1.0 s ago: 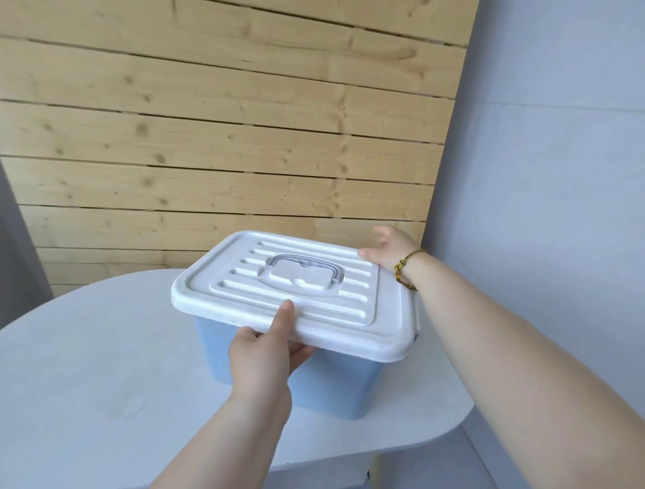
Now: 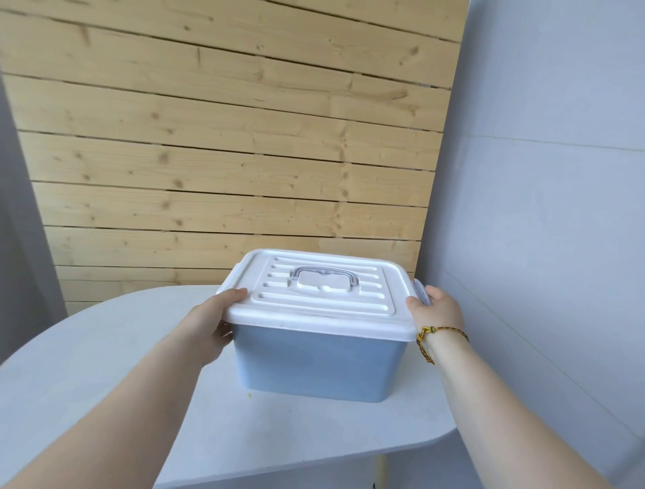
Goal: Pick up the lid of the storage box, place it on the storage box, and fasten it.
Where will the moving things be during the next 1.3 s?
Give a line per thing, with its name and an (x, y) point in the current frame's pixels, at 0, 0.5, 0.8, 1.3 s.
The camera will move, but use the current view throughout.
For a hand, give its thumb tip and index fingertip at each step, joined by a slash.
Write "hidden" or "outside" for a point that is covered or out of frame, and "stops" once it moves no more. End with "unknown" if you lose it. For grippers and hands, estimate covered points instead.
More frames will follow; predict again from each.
white ribbed storage box lid: (322, 287) (323, 288) (323, 288) (359, 279)
light blue plastic storage box: (317, 355) (314, 354) (313, 355) (350, 329)
left hand: (249, 294)/(250, 300) (232, 286)/(206, 270) (230, 284)/(206, 261) (281, 256)/(271, 255)
right hand: (410, 297)/(409, 299) (411, 295)/(420, 275) (411, 296)/(418, 281) (427, 315)/(419, 322)

